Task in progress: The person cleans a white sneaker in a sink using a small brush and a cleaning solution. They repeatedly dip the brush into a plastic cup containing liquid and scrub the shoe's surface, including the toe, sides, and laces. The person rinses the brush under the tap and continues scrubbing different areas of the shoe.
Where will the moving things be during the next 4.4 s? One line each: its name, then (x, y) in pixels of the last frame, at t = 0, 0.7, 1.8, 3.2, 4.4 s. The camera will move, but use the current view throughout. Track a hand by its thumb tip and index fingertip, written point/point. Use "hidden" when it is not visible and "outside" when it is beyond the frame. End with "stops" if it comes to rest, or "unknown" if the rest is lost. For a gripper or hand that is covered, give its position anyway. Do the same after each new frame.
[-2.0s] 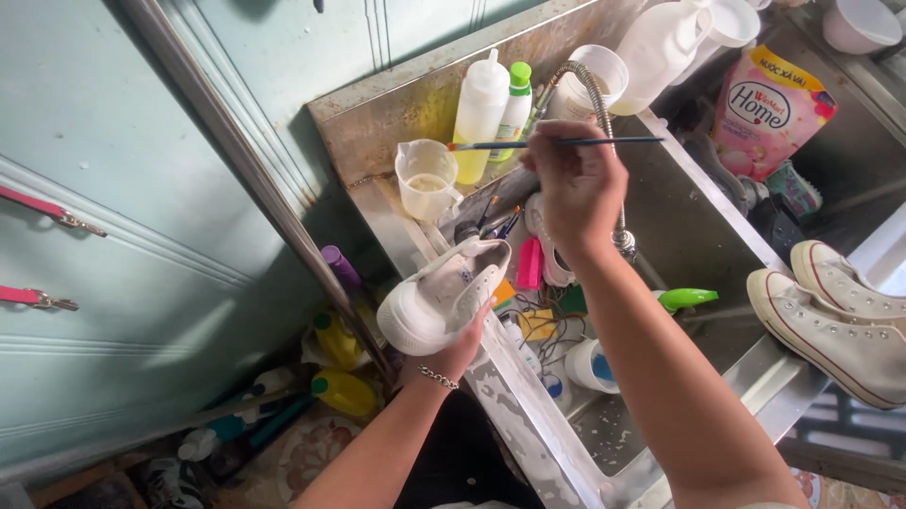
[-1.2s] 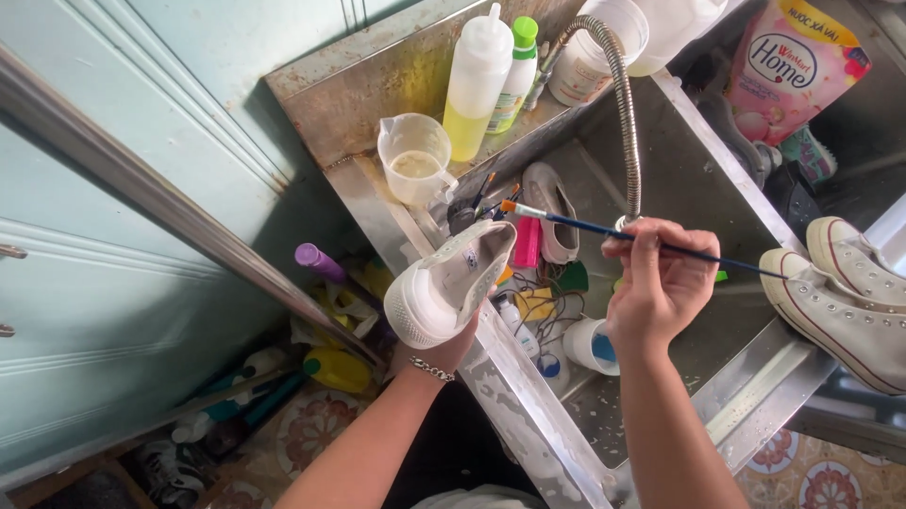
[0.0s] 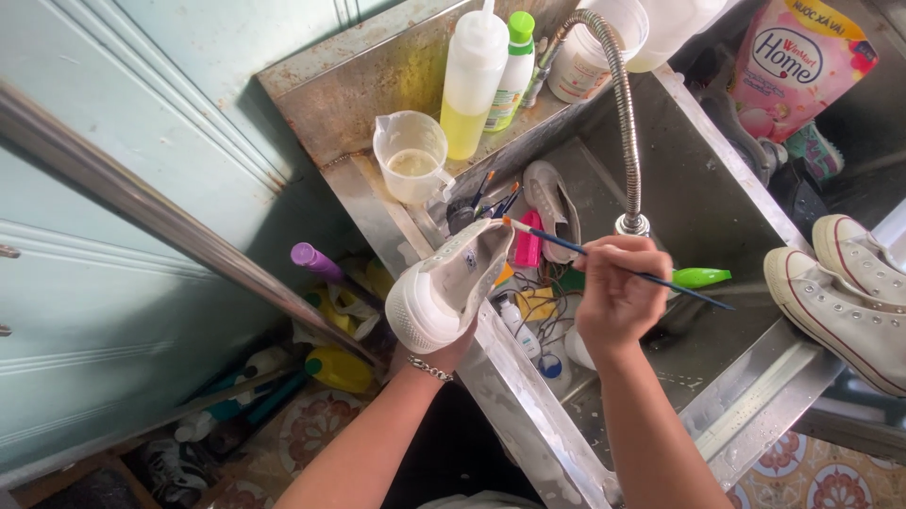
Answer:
thin blue paintbrush with orange bristles: (617, 264) (533, 145) (577, 280) (461, 136) (594, 249)
left hand: (479, 296)/(435, 278) (484, 292)/(446, 266) (504, 298)/(453, 263) (502, 286)/(447, 267) (492, 281)/(456, 268)
right hand: (598, 238)/(603, 255) (515, 142)/(525, 141) (552, 263)/(554, 273) (442, 143)/(447, 134) (573, 241)/(579, 244)

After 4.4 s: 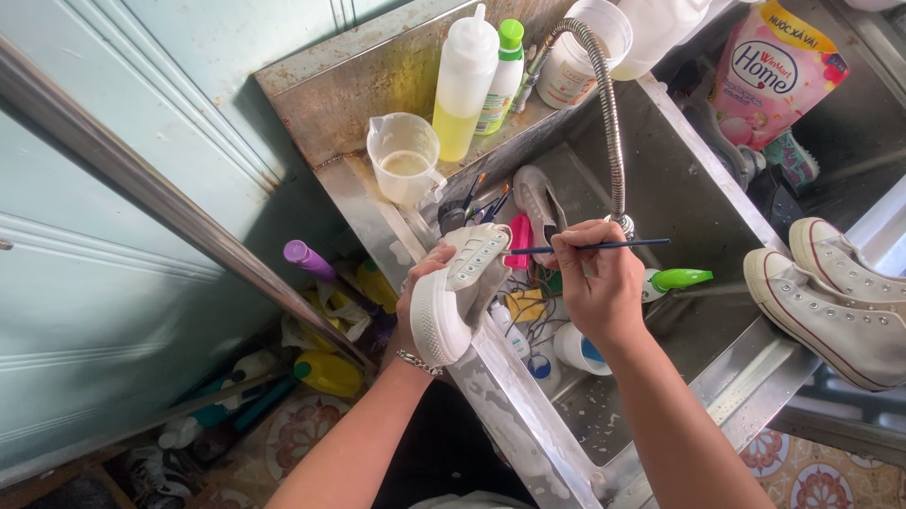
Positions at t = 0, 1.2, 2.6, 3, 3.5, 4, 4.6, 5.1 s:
white low-top sneaker: (456, 293) (456, 292) (449, 291) (452, 291) (448, 286) (444, 284) (440, 292) (557, 328)
thin blue paintbrush with orange bristles: (583, 247) (643, 244) (448, 144) (625, 225) (581, 288) (581, 285) (616, 328) (648, 406)
left hand: (485, 282)/(450, 269) (496, 286)/(447, 266) (488, 289)/(442, 265) (498, 286)/(444, 263) (493, 294)/(440, 265) (489, 289)/(434, 260) (480, 287)/(440, 257) (593, 397)/(557, 328)
right hand: (564, 240)/(569, 243) (647, 227)/(665, 240) (429, 151)/(430, 146) (638, 209)/(650, 220) (561, 271)/(565, 281) (566, 271)/(569, 280) (614, 329)/(597, 313) (564, 391)/(589, 358)

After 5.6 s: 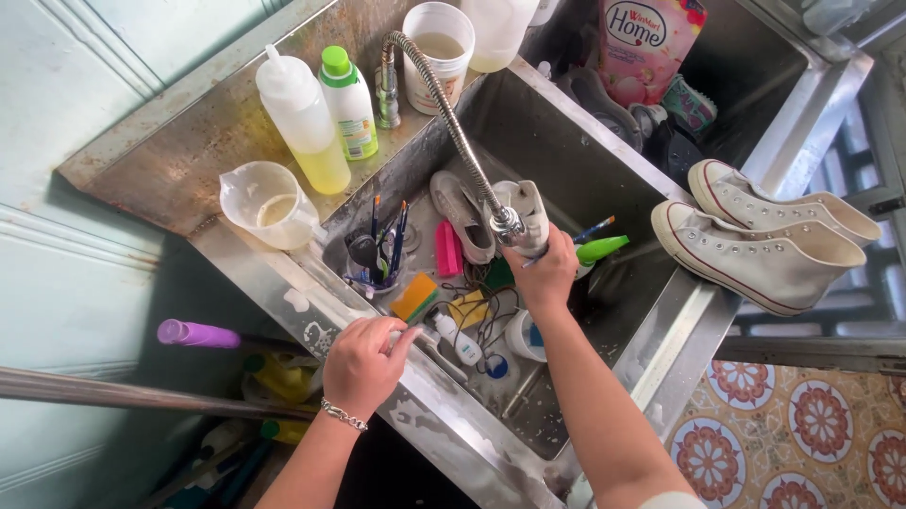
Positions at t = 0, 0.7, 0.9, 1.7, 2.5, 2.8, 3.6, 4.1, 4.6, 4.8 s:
white low-top sneaker: (524, 219) (498, 188) stops
thin blue paintbrush with orange bristles: (569, 242) (541, 215) (504, 244) (330, 180) (547, 290) (511, 245) (461, 242) (431, 240) stops
flexible metal faucet: (452, 123) (452, 123) (452, 123) (452, 123) (452, 123) (452, 123) (452, 123) (446, 115) (446, 126) (440, 145)
left hand: (416, 333)/(402, 328) (383, 310)/(386, 316) (380, 305)/(382, 305) (386, 298)/(380, 306) (379, 303)/(374, 312) (378, 299)/(372, 308) (380, 298)/(376, 305) (371, 298)/(370, 310) (373, 295)/(367, 304) (350, 287)/(344, 289)
right hand: (506, 240)/(537, 228) (511, 227)/(527, 193) (488, 233)/(488, 225) (298, 188)/(301, 178) (548, 285)/(553, 298) (502, 237)/(508, 245) (492, 272)/(463, 270) (402, 120)/(384, 68) (515, 154)/(448, 207) (459, 215)/(452, 241)

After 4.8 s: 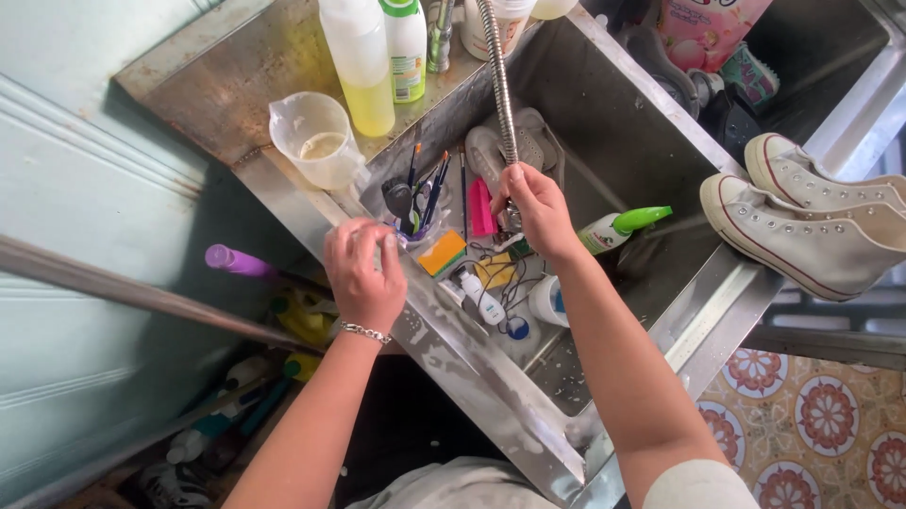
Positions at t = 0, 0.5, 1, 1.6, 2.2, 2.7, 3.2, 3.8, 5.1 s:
flexible metal faucet: (501, 93) (504, 110) (516, 101) (528, 114) stops
left hand: (393, 235)/(387, 237) (538, 357)/(527, 341) (534, 243)/(536, 248) (530, 223)/(528, 220) (410, 206)/(411, 212) (377, 212)/(385, 223) (395, 219)/(389, 238) (399, 216)/(391, 235) (377, 205)/(384, 222)
right hand: (511, 171)/(500, 198) (503, 173)/(487, 204) (523, 179)/(507, 196) (524, 243)/(509, 246) (532, 428)/(514, 376) (401, 271)/(393, 239) (536, 212)/(536, 228) (545, 293)/(543, 282) (406, 218)/(424, 226)

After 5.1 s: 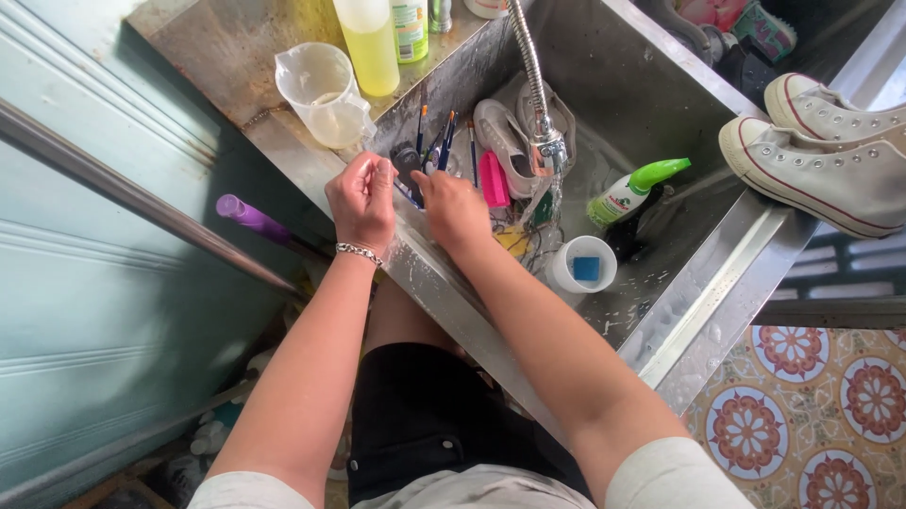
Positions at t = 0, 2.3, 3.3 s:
left hand: (384, 155)/(392, 177) (502, 175)/(483, 161) (357, 158)/(377, 148)
right hand: (416, 184)/(434, 193) (541, 184)/(520, 195) (389, 249)/(382, 202)

